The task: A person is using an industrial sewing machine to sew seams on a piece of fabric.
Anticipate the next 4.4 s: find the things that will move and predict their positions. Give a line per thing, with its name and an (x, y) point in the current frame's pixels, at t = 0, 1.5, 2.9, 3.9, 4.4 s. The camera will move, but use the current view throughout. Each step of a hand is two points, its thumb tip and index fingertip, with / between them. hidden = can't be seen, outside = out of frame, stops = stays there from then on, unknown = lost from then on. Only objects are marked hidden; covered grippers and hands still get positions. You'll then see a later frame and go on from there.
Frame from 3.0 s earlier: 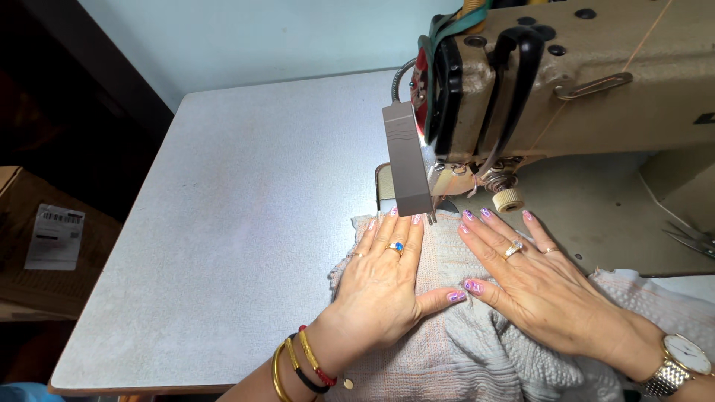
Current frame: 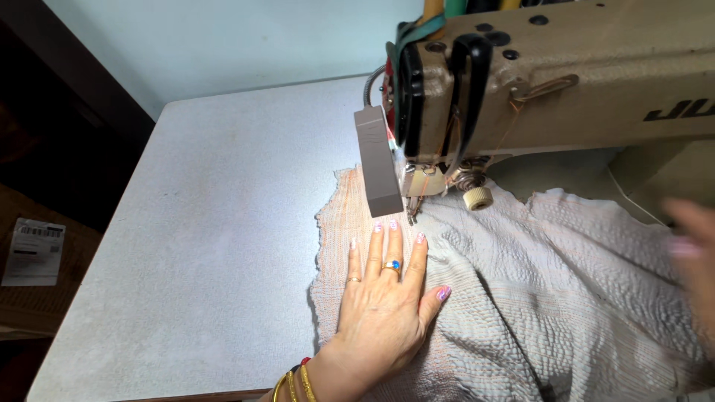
gray and peach crinkled fabric: (508, 296) (490, 276) (498, 232) (500, 211) (502, 194)
left hand: (446, 293)/(421, 239) (434, 269)/(384, 203) (421, 269)/(394, 214) (410, 254)/(399, 198) (406, 233)/(397, 180)
right hand: (636, 255)/(619, 254) (451, 264)/(436, 222) (437, 260)/(428, 219) (439, 236)/(428, 200) (429, 214)/(424, 195)

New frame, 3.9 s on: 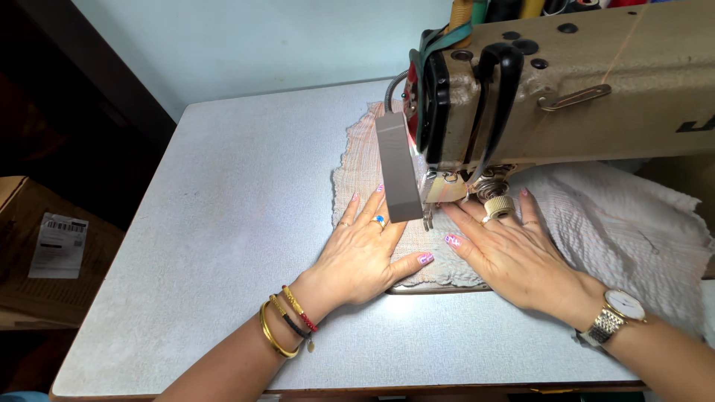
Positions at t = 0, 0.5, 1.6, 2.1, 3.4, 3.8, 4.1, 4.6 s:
gray and peach crinkled fabric: (520, 218) (523, 201) (411, 166) (330, 264) (347, 310) (352, 305) (356, 298) (355, 278)
left hand: (426, 259)/(416, 202) (423, 237)/(415, 184) (385, 183)/(378, 161) (362, 331)/(350, 332) (450, 317)/(399, 222) (447, 294)/(394, 201) (441, 279)/(395, 188) (438, 247)/(393, 176)
right hand: (457, 242)/(445, 204) (447, 219)/(441, 200) (469, 187)/(492, 209) (469, 203)/(483, 194) (462, 276)/(460, 222) (461, 255)/(457, 206) (457, 241)/(457, 203) (438, 206)/(452, 187)

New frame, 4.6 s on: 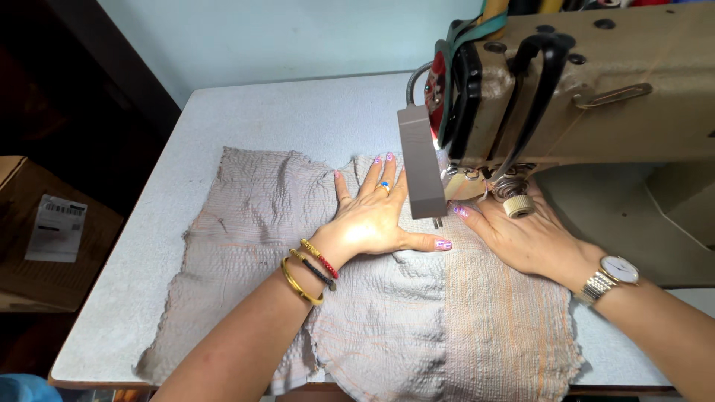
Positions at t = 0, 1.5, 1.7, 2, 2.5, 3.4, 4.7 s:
gray and peach crinkled fabric: (363, 274) (356, 251) (357, 241) (361, 224) (358, 210) (356, 184) (347, 149)
left hand: (452, 245)/(406, 171) (454, 274)/(424, 208) (452, 267)/(426, 196) (449, 252)/(426, 173) (449, 241)/(431, 177) (423, 231)/(434, 192) (397, 186)/(390, 157)
right hand: (451, 204)/(464, 186) (470, 235)/(478, 205) (471, 226)/(484, 214) (469, 213)/(472, 199) (462, 210)/(480, 216) (455, 220)/(461, 200) (478, 175)/(471, 178)

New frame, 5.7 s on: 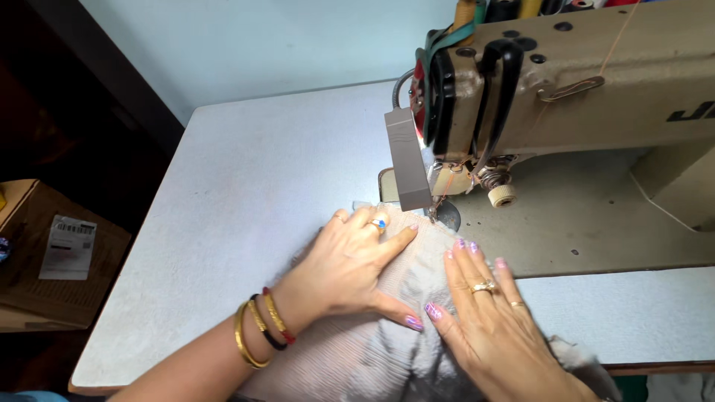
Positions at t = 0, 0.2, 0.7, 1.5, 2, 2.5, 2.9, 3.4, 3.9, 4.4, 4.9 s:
gray and peach crinkled fabric: (408, 335) (438, 342) (479, 339) (495, 325) (498, 300) (508, 291) (509, 289) (508, 282) (509, 267) (507, 250) (507, 230)
left hand: (414, 328)/(410, 227) (436, 331)/(410, 226) (445, 282)/(418, 229) (448, 264)/(414, 209) (444, 238)/(422, 184) (446, 246)/(414, 211) (463, 295)/(411, 223) (461, 285)/(411, 215) (459, 262)/(416, 192) (453, 243)/(438, 181) (469, 232)/(424, 153)
right hand: (438, 317)/(448, 254) (445, 313)/(456, 248) (474, 297)/(460, 238) (474, 274)/(457, 220) (475, 239)/(457, 194) (477, 230)/(469, 192) (475, 272)/(459, 225) (472, 261)/(457, 212) (469, 235)/(452, 196) (466, 219)/(456, 199) (451, 192)/(462, 182)

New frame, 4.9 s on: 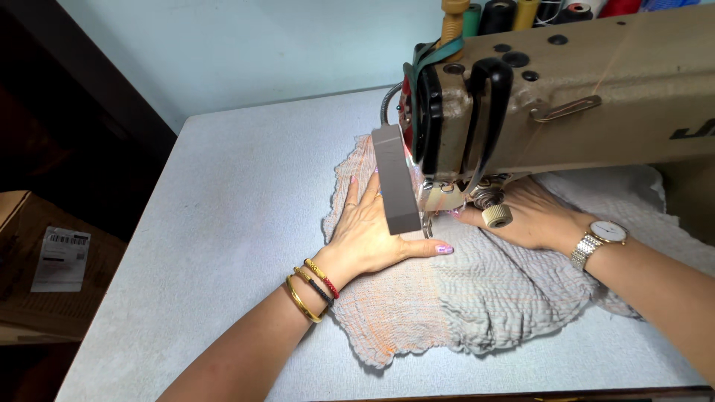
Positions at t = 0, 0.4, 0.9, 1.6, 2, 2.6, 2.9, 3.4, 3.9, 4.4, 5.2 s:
gray and peach crinkled fabric: (503, 246) (505, 245) (503, 233) (503, 221) (501, 206) (494, 191) (491, 186) (370, 188) (342, 285) (369, 326) (369, 326)
left hand: (461, 250)/(416, 165) (447, 296)/(408, 232) (440, 319)/(408, 228) (430, 285)/(418, 193) (433, 265)/(414, 185) (425, 239)/(406, 170) (412, 199)/(404, 162) (381, 218)/(356, 189) (360, 337)/(358, 342) (446, 360)/(419, 268) (441, 330)/(408, 250)
right hand: (444, 205)/(456, 193) (453, 265)/(441, 227) (457, 271)/(440, 224) (450, 236)/(442, 209) (433, 209)/(430, 194) (417, 185)/(433, 183) (420, 185)/(438, 184) (447, 203)/(470, 205) (447, 276)/(483, 240) (476, 245)/(516, 215) (472, 294)/(462, 239)

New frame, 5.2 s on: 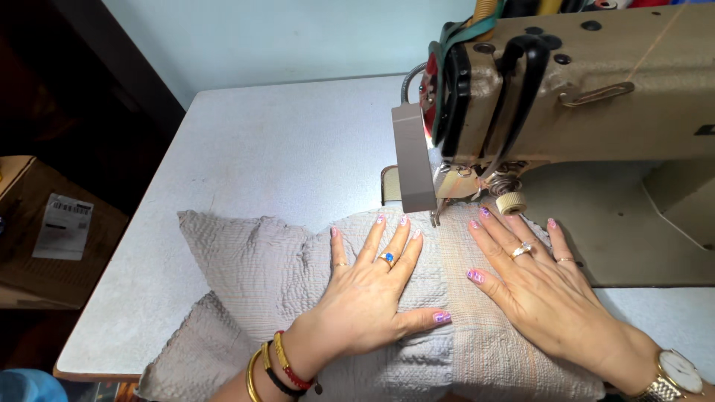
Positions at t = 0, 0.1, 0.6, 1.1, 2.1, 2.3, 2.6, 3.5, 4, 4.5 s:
gray and peach crinkled fabric: (374, 307) (373, 307) (370, 294) (371, 279) (364, 268) (368, 266) (365, 256) (362, 217) (362, 209) (361, 191)
left hand: (447, 315)/(418, 236) (446, 310)/(417, 231) (441, 281)/(421, 209) (436, 255)/(425, 184) (434, 287)/(428, 233) (435, 281)/(427, 228) (437, 269)/(430, 213) (441, 238)/(429, 174) (421, 256)/(427, 218) (417, 239)/(430, 207)
right hand: (478, 283)/(473, 228) (476, 276)/(472, 223) (474, 248)/(467, 201) (472, 225)/(470, 201) (471, 258)/(475, 206) (470, 252)/(474, 203) (468, 235)/(472, 201) (455, 200)/(479, 191) (462, 254)/(456, 206) (462, 236)/(458, 201)

